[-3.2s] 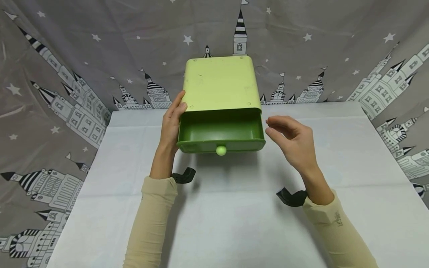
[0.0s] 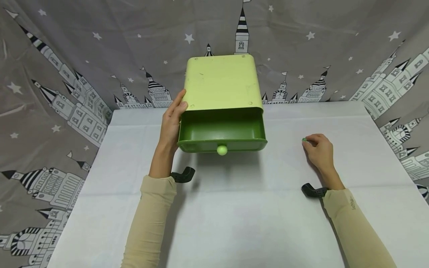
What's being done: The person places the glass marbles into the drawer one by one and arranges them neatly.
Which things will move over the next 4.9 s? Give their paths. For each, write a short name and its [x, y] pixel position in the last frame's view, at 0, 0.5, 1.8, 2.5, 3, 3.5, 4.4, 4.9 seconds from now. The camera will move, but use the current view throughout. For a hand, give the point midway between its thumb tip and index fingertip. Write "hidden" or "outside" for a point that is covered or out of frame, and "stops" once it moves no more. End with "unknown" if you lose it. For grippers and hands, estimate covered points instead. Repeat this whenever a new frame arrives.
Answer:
small green glass marble: [304, 140] [303, 140] [302, 139] [304, 137] [304, 137] [301, 132] [279, 128] [257, 132]
right hand: [296, 141] [296, 141] [295, 140] [296, 138] [296, 139] [292, 133] [271, 130] [250, 134]

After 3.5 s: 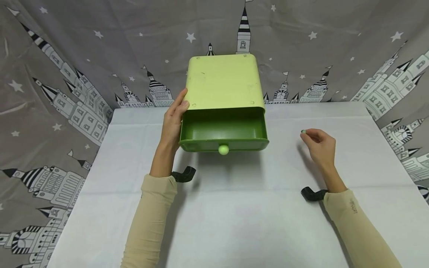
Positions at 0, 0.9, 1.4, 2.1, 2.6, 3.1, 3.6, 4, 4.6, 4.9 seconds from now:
small green glass marble: [303, 132] [281, 128] [259, 132] [252, 127] hidden hidden hidden hidden hidden hidden
right hand: [294, 133] [273, 129] [252, 134] [244, 130] [247, 126] [251, 128] [251, 125] [247, 123] [245, 119] [243, 117]

